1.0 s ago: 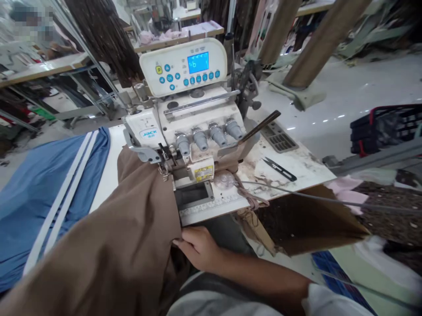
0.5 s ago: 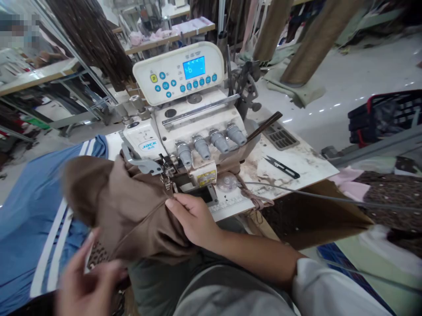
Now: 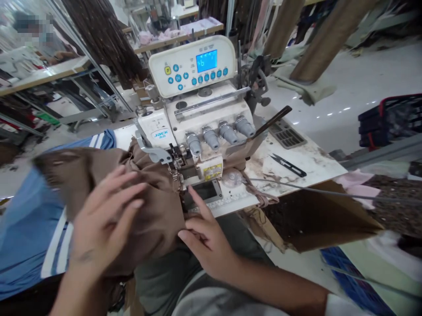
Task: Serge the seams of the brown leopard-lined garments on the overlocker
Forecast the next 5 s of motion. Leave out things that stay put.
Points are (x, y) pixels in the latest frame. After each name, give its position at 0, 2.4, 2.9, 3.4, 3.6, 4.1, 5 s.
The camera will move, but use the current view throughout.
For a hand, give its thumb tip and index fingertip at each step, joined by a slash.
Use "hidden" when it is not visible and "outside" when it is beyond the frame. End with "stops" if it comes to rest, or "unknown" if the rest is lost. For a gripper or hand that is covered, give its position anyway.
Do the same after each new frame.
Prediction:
brown leopard-lined garment: (132, 206) (138, 204) (127, 211) (139, 189) (131, 184) (122, 181) (116, 194)
left hand: (143, 197)/(150, 186) (110, 241)/(107, 240) unknown
right hand: (179, 227)/(187, 239) (179, 230)/(198, 240) (183, 251)/(197, 257) (181, 241)/(197, 251) (180, 234)/(196, 242) (177, 202)/(192, 218) (174, 213)/(179, 212)

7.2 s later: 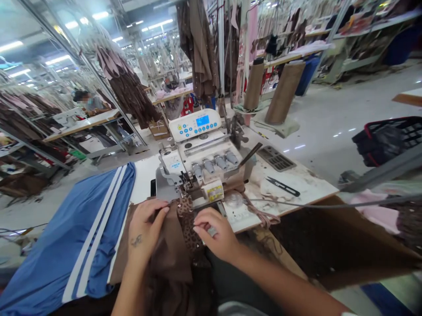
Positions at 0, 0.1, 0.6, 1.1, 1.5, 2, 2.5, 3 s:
brown leopard-lined garment: (168, 246) (168, 246) (165, 248) (168, 250) (173, 247) (176, 237) (173, 225) (167, 230)
left hand: (165, 209)/(165, 206) (165, 205)/(165, 202) (160, 205)/(162, 204) (174, 204)/(177, 204) (173, 205)/(176, 204) (176, 196)/(173, 197) unknown
right hand: (197, 228)/(195, 227) (195, 229)/(191, 228) (195, 225)/(187, 217) (182, 238)/(191, 249) (183, 236)/(202, 246) (190, 232)/(206, 244) (190, 234)/(206, 243) (189, 243)/(205, 252)

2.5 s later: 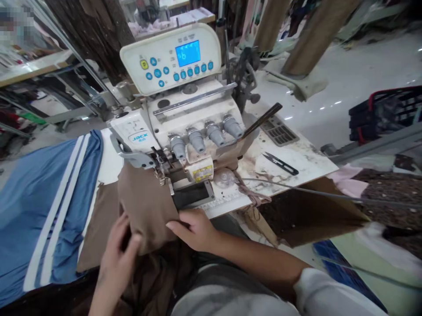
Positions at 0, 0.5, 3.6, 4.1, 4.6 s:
brown leopard-lined garment: (145, 215) (138, 220) (84, 234) (55, 240) (58, 249)
right hand: (167, 225)/(188, 231) (165, 235)/(186, 239) (168, 279)/(192, 264) (159, 216)/(167, 226) (170, 219)/(178, 227)

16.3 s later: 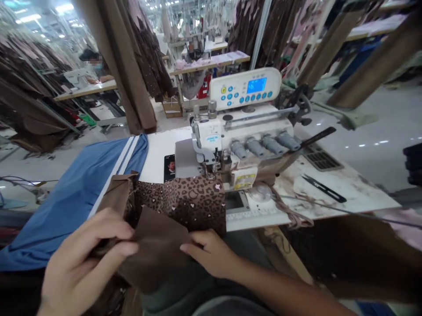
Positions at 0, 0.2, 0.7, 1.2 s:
brown leopard-lined garment: (162, 224) (162, 223) (174, 226) (185, 219)
left hand: (137, 237)/(137, 235) (126, 256)/(118, 268) (171, 211)/(174, 207) (198, 187)/(197, 187)
right hand: (182, 245)/(178, 244) (191, 241)/(179, 235) (213, 248)/(203, 243) (207, 265)/(220, 271)

